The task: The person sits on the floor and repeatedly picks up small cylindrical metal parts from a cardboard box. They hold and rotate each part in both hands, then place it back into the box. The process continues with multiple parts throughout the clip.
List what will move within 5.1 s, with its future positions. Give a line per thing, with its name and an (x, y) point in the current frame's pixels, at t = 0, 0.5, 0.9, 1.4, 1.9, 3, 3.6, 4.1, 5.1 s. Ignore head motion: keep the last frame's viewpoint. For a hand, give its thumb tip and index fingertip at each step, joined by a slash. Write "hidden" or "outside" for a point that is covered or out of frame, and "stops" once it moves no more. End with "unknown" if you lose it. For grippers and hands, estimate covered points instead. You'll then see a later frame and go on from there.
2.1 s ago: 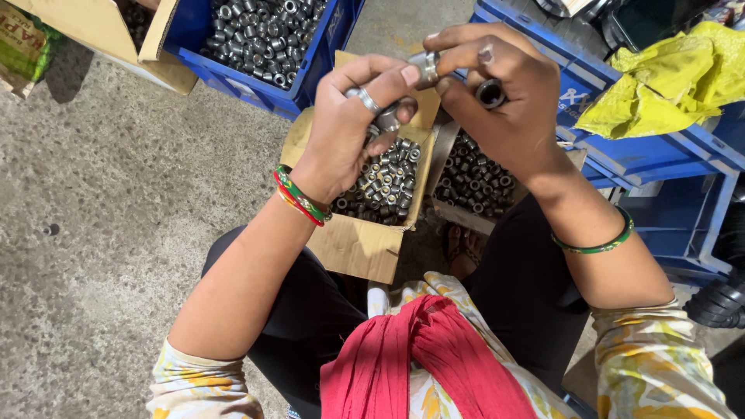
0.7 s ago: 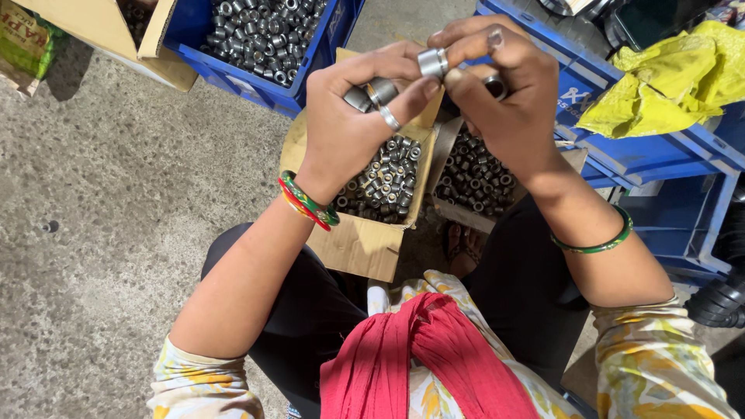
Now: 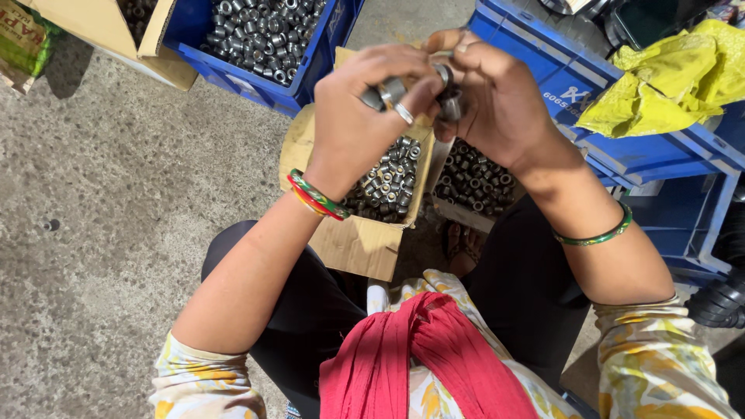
cylindrical steel bushing: hidden hidden (424, 51) (429, 60) (431, 66) (430, 56) (433, 58) (437, 58) (424, 61)
handful of steel bushings: (383, 95) (388, 119) (382, 115) (379, 108) (375, 106) (371, 94) (368, 97) (379, 105) (374, 101)
handful of steel bushings: (452, 105) (440, 95) (474, 70) (478, 76) (476, 75) (479, 72) (480, 81) (481, 71) (475, 86)
left hand: (420, 83)/(421, 65) (389, 68)/(413, 33) (391, 48)/(413, 42) (405, 60)/(416, 71) (411, 73)/(416, 82) (418, 85)/(411, 48) (415, 79)/(420, 46) (425, 92)/(425, 46) (410, 67)/(420, 45)
right hand: (465, 41)/(432, 48) (402, 95)/(394, 80) (433, 67)/(427, 58) (436, 77)/(435, 64) (439, 67)/(441, 83) (447, 64)/(436, 71) (443, 74)/(442, 70) (454, 63)/(447, 76) (429, 79)/(426, 69)

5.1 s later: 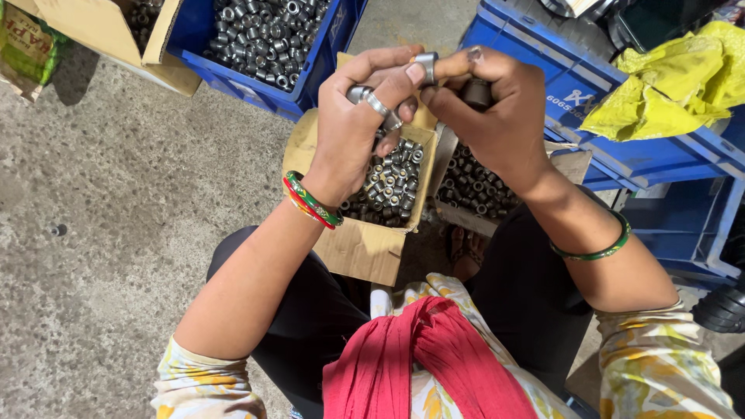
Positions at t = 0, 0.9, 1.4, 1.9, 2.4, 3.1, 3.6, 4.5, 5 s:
cylindrical steel bushing: (425, 69) (436, 62) (443, 67) (437, 57) (431, 71) (439, 60) (441, 60) (445, 64) hidden
handful of steel bushings: (476, 93) (487, 90) (489, 87) (485, 86) (462, 95) (463, 92) (471, 73) (453, 109) (477, 78)
left hand: (411, 75)/(421, 52) (421, 96)/(416, 44) (433, 91)/(426, 47) (422, 87)/(416, 42) (418, 98)/(413, 51) (416, 82)/(415, 46) (424, 80)/(419, 33) (425, 74)/(436, 55) (372, 62)/(398, 53)
right hand: (430, 86)/(427, 76) (446, 79)/(439, 70) (459, 69)/(449, 87) (452, 73)/(438, 70) (479, 44)/(438, 56) (453, 76)/(450, 43) (441, 85)/(460, 44) (463, 55)/(441, 55) (504, 13)/(454, 48)

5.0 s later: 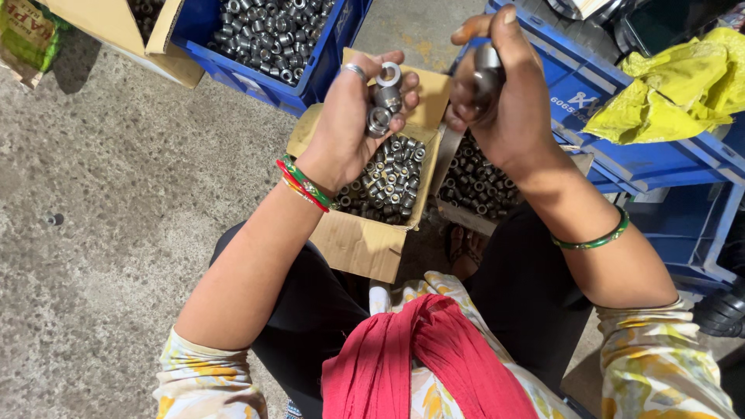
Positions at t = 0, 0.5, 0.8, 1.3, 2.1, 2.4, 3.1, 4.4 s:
cylindrical steel bushing: (388, 74) (417, 57) (431, 53) (441, 55) (444, 56) (446, 59) (440, 66) (425, 50)
handful of steel bushings: (383, 109) (385, 118) (385, 117) (383, 88) (375, 94) (380, 102) (372, 94) (377, 117)
handful of steel bushings: (485, 76) (478, 74) (486, 70) (484, 100) (490, 78) (485, 106) (492, 101) (491, 97)
left hand: (380, 57)/(405, 49) (419, 57)/(419, 53) (420, 58)/(427, 34) (437, 86)/(424, 13) (428, 84)/(430, 36) (431, 82)/(438, 36) (418, 80)/(433, 48) (401, 60)/(425, 20)
right hand: (515, 11)/(463, 45) (437, 66)/(433, 57) (444, 64)/(438, 57) (465, 58)/(448, 66) (457, 71)/(444, 71) (467, 64)/(455, 74) (449, 85)/(449, 69) (447, 92)/(445, 70)

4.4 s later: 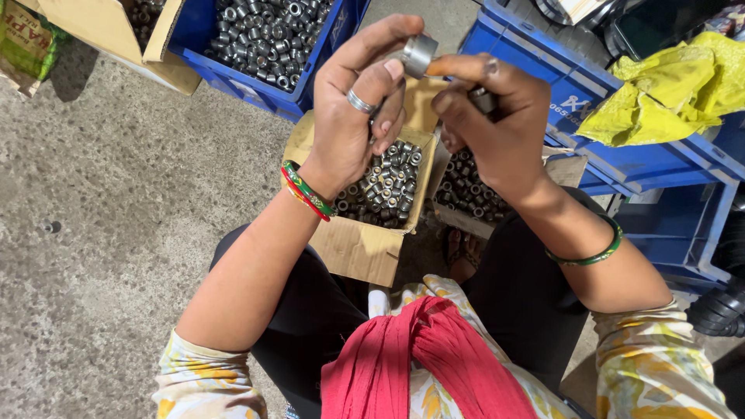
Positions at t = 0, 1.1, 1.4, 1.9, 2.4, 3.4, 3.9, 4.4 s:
cylindrical steel bushing: (418, 56) (443, 72) (443, 79) (443, 88) (444, 87) (441, 84) (440, 81) (439, 72)
handful of steel bushings: (371, 122) (379, 133) (383, 132) (382, 138) (384, 137) (385, 125) stops
left hand: (394, 67)/(417, 27) (417, 75)/(431, 38) (419, 79)/(437, 62) (419, 85)/(443, 79) (420, 87)/(445, 65) (422, 79)/(437, 27) (420, 72)/(436, 30) (413, 70)/(434, 31)
right hand: (440, 97)/(438, 75) (446, 91)/(464, 67) (436, 94)/(455, 73) (427, 103)/(453, 68) (429, 97)/(453, 64) (428, 93)/(447, 68) (421, 89)/(443, 62) (420, 88)/(439, 61)

